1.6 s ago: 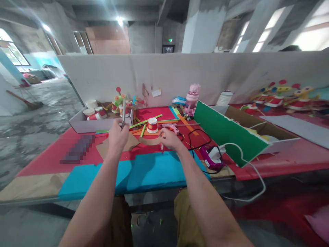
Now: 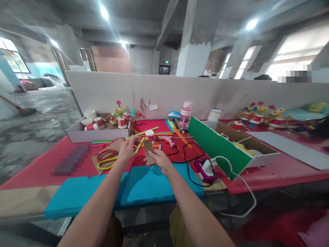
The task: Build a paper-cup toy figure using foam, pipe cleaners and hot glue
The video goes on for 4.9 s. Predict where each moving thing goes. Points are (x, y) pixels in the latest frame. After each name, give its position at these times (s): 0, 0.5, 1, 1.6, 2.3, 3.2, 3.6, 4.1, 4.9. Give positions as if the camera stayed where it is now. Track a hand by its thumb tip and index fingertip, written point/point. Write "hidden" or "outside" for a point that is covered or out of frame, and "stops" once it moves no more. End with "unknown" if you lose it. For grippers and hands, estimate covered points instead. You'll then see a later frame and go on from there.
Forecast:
small brown and white cardboard strip: (149, 151) (151, 149) (150, 150) (157, 143) (156, 144) (142, 148) (141, 144) stops
large brown cardboard sheet: (112, 150) (112, 150) (117, 145) (123, 111) (153, 125) stops
left hand: (132, 136)/(139, 139) (120, 146)/(115, 142) (115, 139)/(110, 137) (109, 113)/(105, 109) (144, 132)/(145, 134) (143, 143)/(144, 146) (147, 148)/(146, 151) (147, 148)/(145, 152) (148, 150)/(145, 154)
right hand: (146, 151)/(146, 155) (149, 150)/(148, 152) (149, 150)/(148, 152) (156, 142)/(154, 145) (153, 144)/(151, 146) (140, 155)/(144, 158) (143, 152)/(145, 156) (144, 155)/(145, 155) (146, 151)/(146, 156)

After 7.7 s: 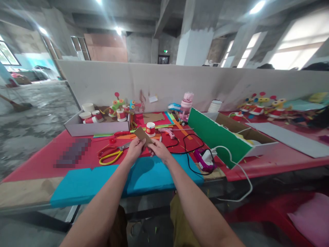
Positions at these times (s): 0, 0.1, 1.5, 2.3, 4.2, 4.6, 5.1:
small brown and white cardboard strip: (143, 137) (143, 135) (153, 144) (140, 139) (150, 133) stops
left hand: (147, 138)/(144, 144) (148, 138)/(145, 144) (148, 146)/(149, 145) (148, 141)/(142, 148) unknown
right hand: (147, 144)/(148, 145) (148, 143)/(148, 145) (147, 144)/(149, 147) (146, 144)/(147, 147) (151, 140)/(154, 142) stops

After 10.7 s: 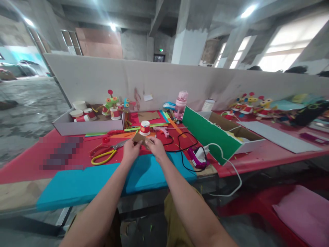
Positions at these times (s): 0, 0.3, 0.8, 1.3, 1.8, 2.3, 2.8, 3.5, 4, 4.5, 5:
small brown and white cardboard strip: (140, 139) (140, 138) (141, 139) (140, 141) (143, 146) (147, 150) (144, 147) (142, 145) (144, 148) (147, 151) (140, 140)
left hand: (143, 142)/(142, 142) (144, 141)/(141, 139) (144, 142)/(142, 140) (142, 141)/(140, 139) (144, 145)/(143, 144) (144, 146)/(146, 149) (142, 145)/(142, 145) (141, 143)/(140, 142) (141, 143)/(140, 144) (144, 146)/(145, 149) (137, 139)/(135, 141)
right hand: (145, 142)/(145, 142) (145, 140)/(145, 140) (145, 140)/(144, 141) (146, 139)/(143, 144) (144, 148)/(144, 148) (146, 149)/(145, 149) (142, 148)/(142, 150) (140, 149)/(140, 148) (143, 147)/(143, 149) (145, 149)/(145, 149) (144, 144)/(142, 137)

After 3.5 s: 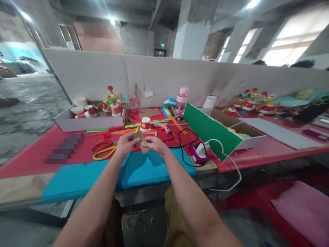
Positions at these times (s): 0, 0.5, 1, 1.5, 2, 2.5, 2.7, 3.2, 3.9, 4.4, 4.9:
small brown and white cardboard strip: (142, 141) (144, 144) (147, 147) (141, 136) (151, 136) (149, 139) (147, 141) (149, 134) (137, 140) (146, 135) (142, 138)
left hand: (141, 139)/(140, 138) (141, 138)/(140, 140) (144, 142)/(145, 145) (137, 135)/(135, 137) (145, 140)/(141, 143) (146, 140)/(141, 142) (146, 139)/(141, 142) (144, 140)/(142, 139) (140, 138)/(138, 140) stops
right hand: (140, 144)/(140, 144) (143, 143)/(143, 145) (145, 144)/(145, 145) (144, 140)/(142, 133) (145, 133)/(146, 133) (144, 134)/(144, 136) (143, 137)/(143, 139) (147, 133)/(145, 137) (142, 139)/(138, 138) (144, 134)/(143, 138) (142, 138)/(139, 138)

